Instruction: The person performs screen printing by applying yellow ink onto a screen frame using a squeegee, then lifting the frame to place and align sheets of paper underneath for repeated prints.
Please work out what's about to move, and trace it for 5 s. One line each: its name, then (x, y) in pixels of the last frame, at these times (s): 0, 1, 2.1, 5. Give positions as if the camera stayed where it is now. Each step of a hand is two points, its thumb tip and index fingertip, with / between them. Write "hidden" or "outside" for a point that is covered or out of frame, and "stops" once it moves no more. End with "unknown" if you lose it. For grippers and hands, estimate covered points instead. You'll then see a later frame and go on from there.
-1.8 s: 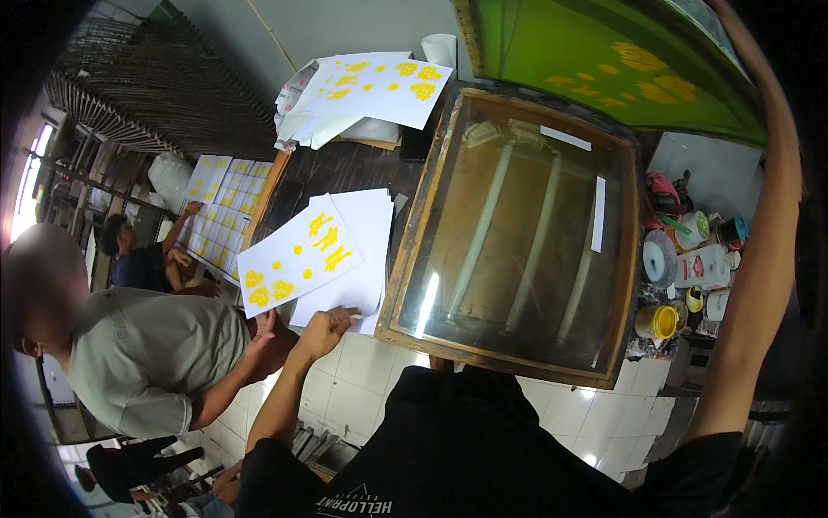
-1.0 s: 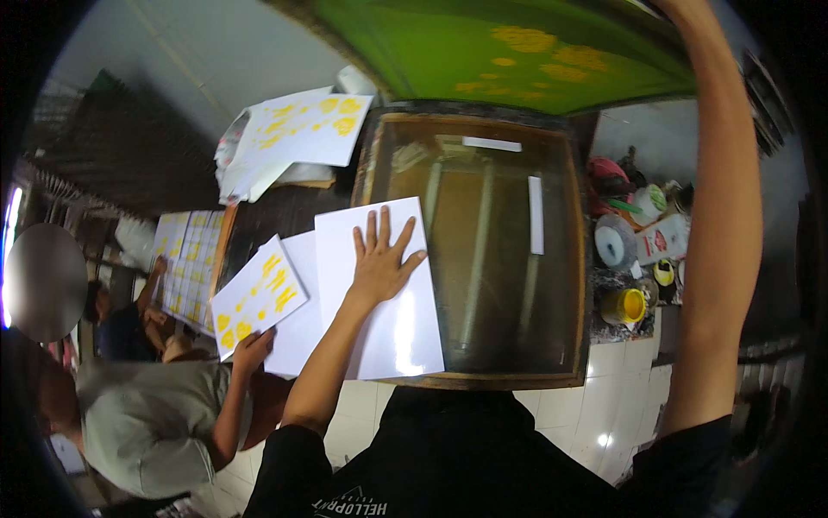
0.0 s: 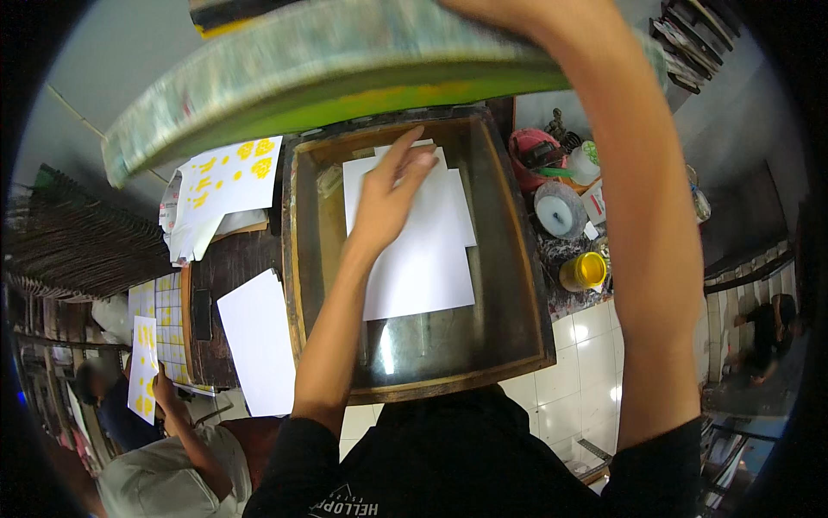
green mesh screen frame: (382, 84) (408, 235) (403, 235) (373, 64)
reddish wooden squeegee: (265, 8) (412, 267) (398, 128) hidden
white paper sheet: (257, 343) (257, 343) (257, 343) (305, 342)
left hand: (425, 169)/(415, 145) (389, 377)/(410, 371) (386, 378)/(404, 372) (342, 298)/(323, 264)
right hand: outside (418, 279)/(419, 256) (397, 135)/(405, 119) outside

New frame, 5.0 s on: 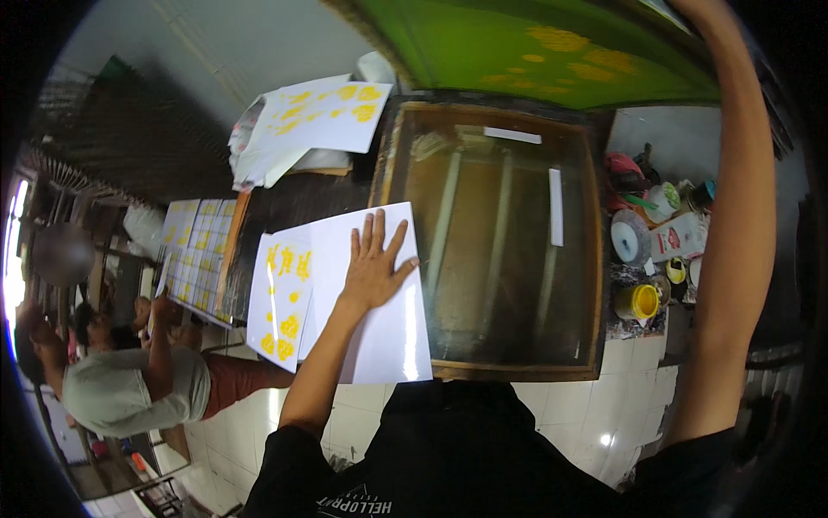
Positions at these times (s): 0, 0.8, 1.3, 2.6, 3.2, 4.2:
green mesh screen frame: (550, 49) (555, 36) (524, 203) (495, 226) (493, 217) (521, 153)
reddish wooden squeegee: hidden hidden (560, 145) (505, 120) (505, 115) (567, 85)
white paper sheet: (369, 295) (479, 226) (281, 292) stops
left hand: (419, 261)/(408, 222) (549, 182)/(535, 150) (456, 294)/(468, 276) (433, 364)/(454, 362) (438, 357)/(453, 354) (447, 258)/(455, 238)
right hand: outside outside (575, 171)/(603, 140) (502, 137)/(512, 112) (500, 123)/(511, 106) (602, 120)/(628, 87)

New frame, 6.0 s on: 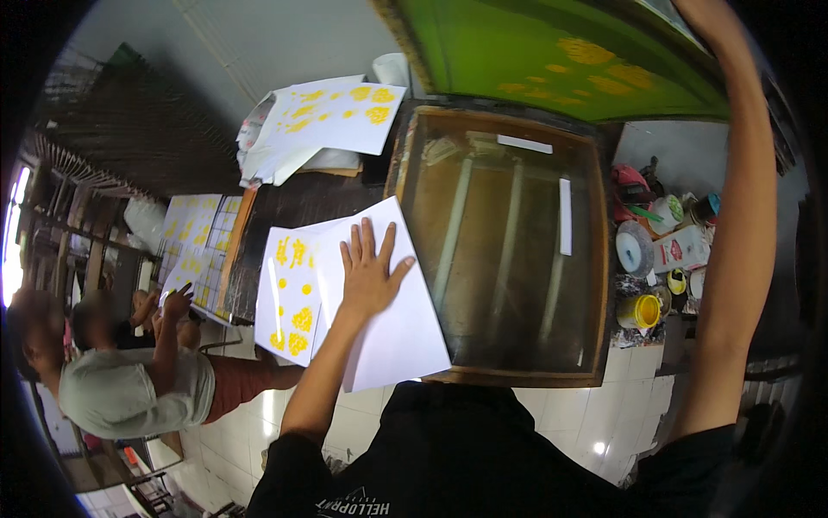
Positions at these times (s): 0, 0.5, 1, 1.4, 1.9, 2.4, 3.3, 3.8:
green mesh screen frame: hidden hidden (584, 57) (540, 215) (510, 225) (504, 230) (503, 224) (508, 223)
reddish wooden squeegee: hidden hidden hidden (580, 155) (500, 304) (515, 190) (509, 115) (517, 252)
white paper sheet: (378, 298) (490, 238) (489, 230) (280, 295) stops
left hand: (412, 260)/(390, 226) (552, 207)/(543, 175) (573, 178)/(555, 143) (468, 289)/(490, 267) (451, 349)/(467, 346) (438, 366)/(461, 370) (444, 360)/(461, 365) (450, 352)/(464, 353)

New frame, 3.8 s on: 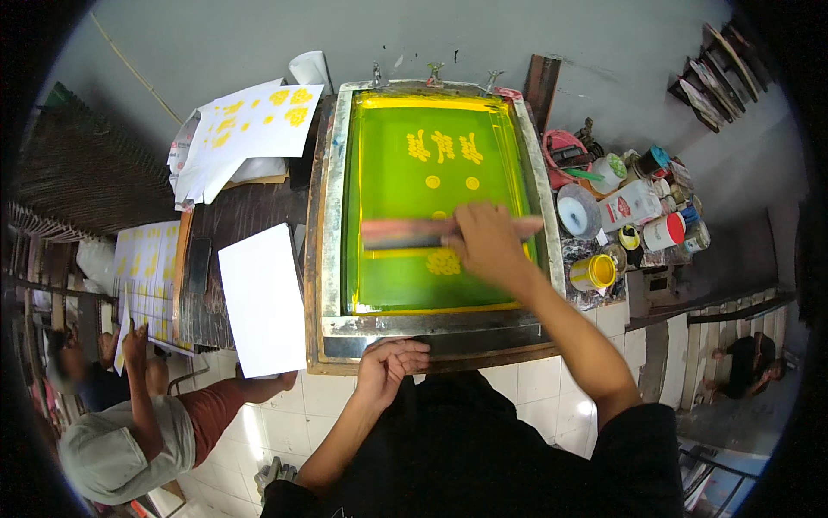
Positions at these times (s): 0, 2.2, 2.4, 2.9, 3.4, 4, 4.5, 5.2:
green mesh screen frame: (437, 205) (467, 28) (469, 24) (483, 19) (492, 20) (443, 198) (439, 205) (434, 210)
reddish wooden squeegee: (450, 232) hidden hidden hidden hidden (453, 225) (446, 275) (437, 105)
white paper sheet: (263, 302) (312, 306) (320, 305) (429, 221) (437, 207) hidden hidden hidden
left hand: (400, 344)/(414, 342) (358, 371)/(356, 342) (348, 298)/(324, 265) (476, 189)/(464, 158) (490, 165)/(472, 135) (405, 333)/(418, 333) (400, 344)/(415, 335) (393, 358)/(412, 354)
right hand: (450, 242)/(460, 222) outside outside outside outside (469, 249)/(477, 215) (449, 288)/(454, 263) (440, 121)/(443, 97)

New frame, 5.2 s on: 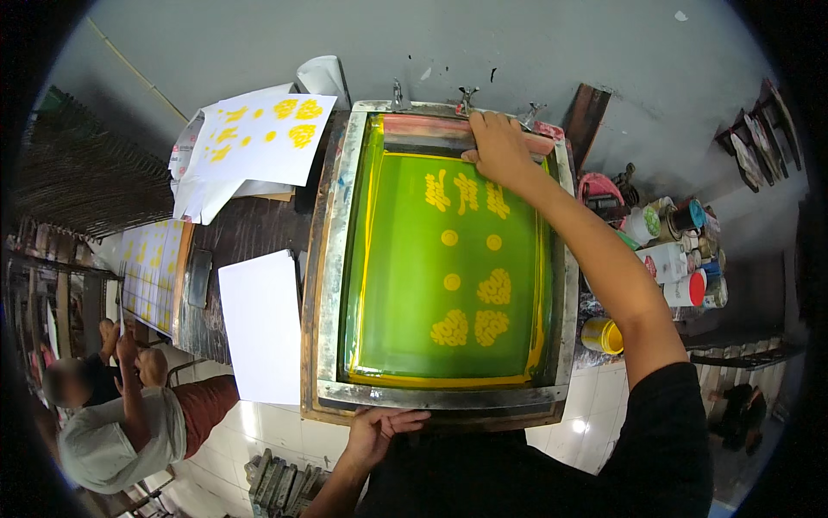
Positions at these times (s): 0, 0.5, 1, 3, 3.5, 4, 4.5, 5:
green mesh screen frame: (449, 256) (449, 254) (456, 260) (525, 95) (539, 74) (549, 57) (556, 220) (459, 262)
reddish wooden squeegee: (466, 135) (472, 129) (464, 319) hidden hidden hidden (608, 73) (448, 348)
white paper sheet: (261, 328) (261, 328) (261, 328) (274, 345) (376, 294) (446, 253) (499, 321) hidden
left hand: (388, 409)/(408, 407) (388, 404)/(409, 400) (393, 395)/(410, 396) (319, 415)/(318, 388) (432, 261)/(424, 224) (514, 217)/(502, 180) (436, 285)/(457, 228) (396, 394)/(413, 385)
right hand: (467, 154)/(474, 126) (469, 139)/(480, 121) (466, 327)/(476, 309) unknown

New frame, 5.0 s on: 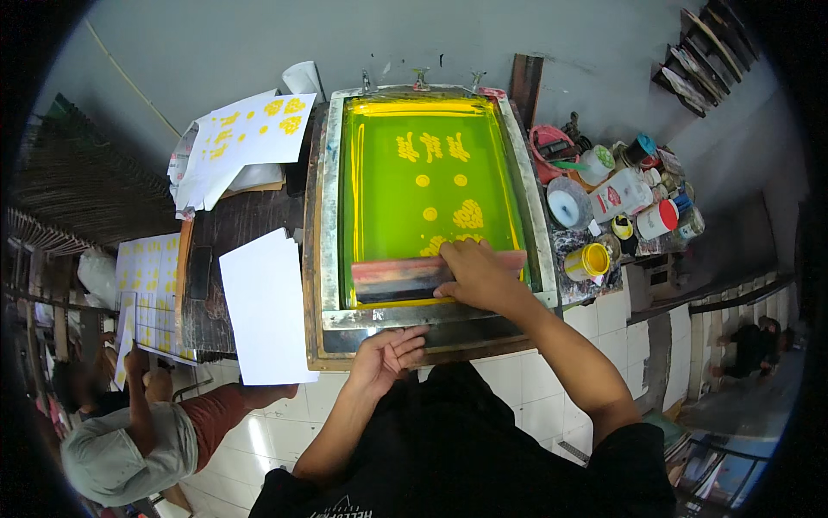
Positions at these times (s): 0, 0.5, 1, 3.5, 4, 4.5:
green mesh screen frame: (433, 201) (430, 203) (428, 211) hidden hidden (445, 27)
reddish wooden squeegee: (437, 276) (435, 213) (426, 107) hidden hidden hidden
white paper sheet: hidden hidden hidden (247, 314) (228, 316) (228, 316)
white paper sheet: (264, 308) (264, 308) (264, 308) hidden (296, 308) (326, 317)
left hand: (397, 332)/(412, 326) (394, 347)/(412, 347) (392, 354)/(414, 351) (213, 349)/(211, 347) (309, 385)/(307, 361) (369, 332)/(352, 300)
right hand: (439, 294)/(449, 262) (436, 227)/(442, 202) (426, 122)/(432, 99) unknown

